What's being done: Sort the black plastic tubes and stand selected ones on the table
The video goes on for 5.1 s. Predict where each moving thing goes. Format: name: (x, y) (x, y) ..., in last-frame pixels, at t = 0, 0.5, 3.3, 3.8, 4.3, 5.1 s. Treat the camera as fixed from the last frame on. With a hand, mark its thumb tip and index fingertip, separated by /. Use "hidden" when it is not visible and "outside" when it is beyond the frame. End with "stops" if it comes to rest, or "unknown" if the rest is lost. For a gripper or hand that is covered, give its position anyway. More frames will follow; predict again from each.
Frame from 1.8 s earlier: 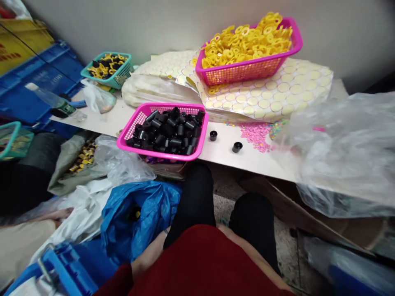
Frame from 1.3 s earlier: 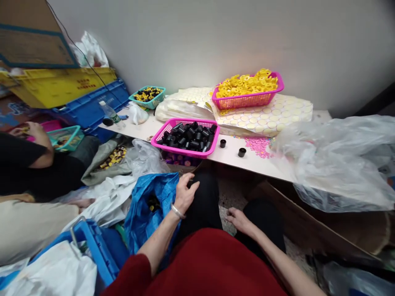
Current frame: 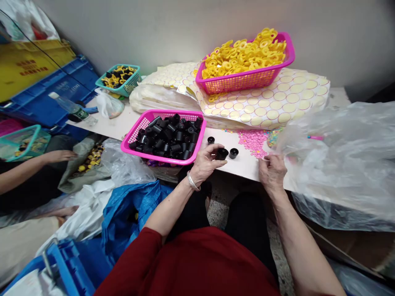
large blue plastic crate: outside outside hidden hidden hidden (340, 257)
black plastic tube: (222, 154) (220, 158) outside hidden hidden outside
left hand: (230, 163)/(226, 148) (222, 164)/(219, 154) outside outside outside outside

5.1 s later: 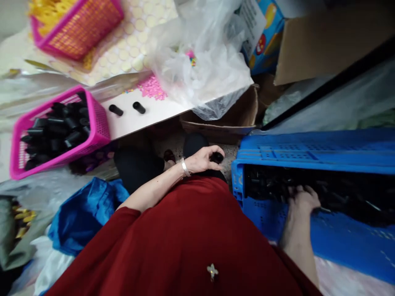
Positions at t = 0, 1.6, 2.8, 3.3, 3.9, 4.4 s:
pink basket of black tubes: (59, 133) (59, 133) (59, 133) (59, 133) (56, 140) (80, 155)
black plastic tube: (139, 108) (139, 108) (121, 102) stops
black plastic tube: (216, 157) (141, 134) (118, 95) stops
black plastic tube: hidden hidden hidden hidden (56, 131) (65, 165)
left hand: (225, 169)/(224, 157) (156, 140)/(148, 127) (123, 109)/(114, 100) (71, 136)/(76, 135) (64, 135)/(58, 126) (71, 165)/(62, 161)

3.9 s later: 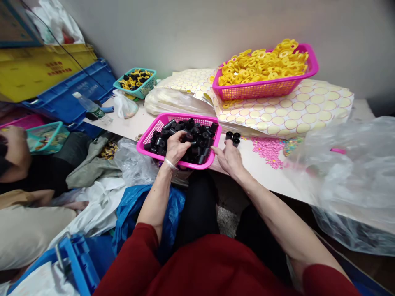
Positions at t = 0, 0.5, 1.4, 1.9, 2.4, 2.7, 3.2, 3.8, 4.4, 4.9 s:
pink basket of black tubes: (180, 141) (193, 172) (256, 234) (259, 234) stops
black plastic tube: (187, 138) (186, 176) (256, 210) (254, 217) (272, 227) (273, 229) (275, 235) (278, 235) hidden hidden
black plastic tube: hidden hidden hidden (291, 226) (307, 254) (306, 259) (303, 254) (292, 247) (275, 231) hidden
left hand: (189, 144)/(190, 136) (190, 181)/(187, 172) (258, 224)/(257, 206) (260, 233)/(255, 211) (278, 228)/(271, 216) (288, 239)/(276, 223) (289, 244)/(273, 228) (295, 248)/(281, 234) (267, 244)/(280, 236) unknown
right hand: (213, 148)/(219, 148) (230, 188)/(228, 178) (314, 271)/(322, 267) (287, 229)/(287, 219) (293, 256)/(310, 248) (292, 258)/(306, 255) (293, 257)/(304, 248) (281, 251)/(291, 240) (268, 233)/(274, 232) (271, 196)/(271, 199)

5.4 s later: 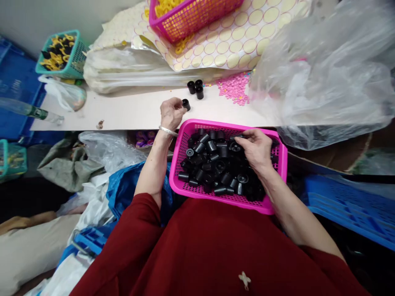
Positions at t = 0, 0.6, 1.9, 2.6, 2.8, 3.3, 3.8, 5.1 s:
black plastic tube: hidden (251, 143) (264, 155) (242, 159) (248, 160) (251, 162) (251, 161) (229, 160)
right hand: (235, 137)/(241, 133) (247, 151)/(252, 138) (260, 156)/(266, 150) (240, 164)/(246, 151) (244, 164)/(251, 152) (247, 164)/(253, 154) (258, 162)/(251, 153) (231, 167)/(233, 149)

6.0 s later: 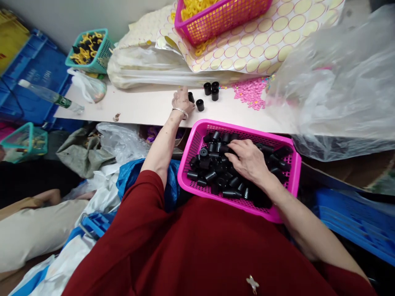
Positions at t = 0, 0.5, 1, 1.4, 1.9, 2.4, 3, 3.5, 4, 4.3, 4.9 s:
black plastic tube: hidden hidden (216, 151) (225, 155) (210, 149) hidden hidden hidden hidden hidden hidden
black plastic tube: hidden hidden (247, 161) (239, 164) (251, 164) (248, 166) (251, 166) (252, 168) (249, 166) (250, 168) (181, 109)
left hand: (191, 103)/(189, 93) (200, 157)/(205, 157) (216, 155)/(217, 146) (222, 152)/(227, 147) (214, 154)/(213, 145) (217, 140)/(218, 136) (239, 154)/(238, 148) (242, 158)/(240, 150) (254, 171)/(255, 157) (254, 178)/(252, 154) (187, 113)/(185, 114)
right hand: (229, 154)/(227, 152) (239, 166)/(235, 159) (244, 169)/(245, 155) (237, 172)/(238, 158) (246, 168)/(251, 157) (244, 171)/(248, 159) (242, 171)/(247, 158) (244, 171)/(247, 159) (246, 169)/(248, 161) (240, 172)/(248, 163) (245, 166)/(247, 163)

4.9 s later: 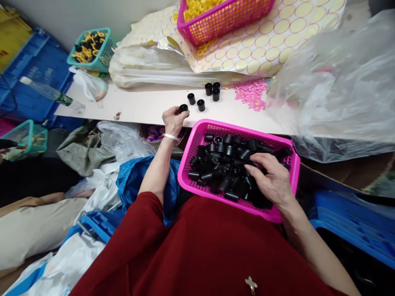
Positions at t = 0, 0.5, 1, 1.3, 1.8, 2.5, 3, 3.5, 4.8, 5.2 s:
black plastic tube: hidden hidden (237, 164) (241, 166) (239, 173) (235, 172) (171, 115) (184, 102) stops
black plastic tube: hidden hidden hidden hidden hidden hidden hidden hidden (204, 159) (227, 165)
left hand: (188, 112)/(186, 113) (192, 122)/(189, 121) (194, 158)/(199, 159) (193, 166)/(196, 166) (213, 155)/(211, 150) (234, 166)/(231, 158) (182, 115)/(170, 107) (185, 107)/(183, 101) (205, 164)/(203, 162) (222, 161)/(227, 157)
right hand: (245, 166)/(247, 162) (216, 164)/(211, 165) (240, 172)/(241, 160) (241, 174)/(244, 161) (232, 178)/(234, 167) (233, 177)/(235, 164) (238, 171)/(241, 165) (236, 170)/(237, 168) (238, 172)/(242, 160) (242, 173)/(247, 159)

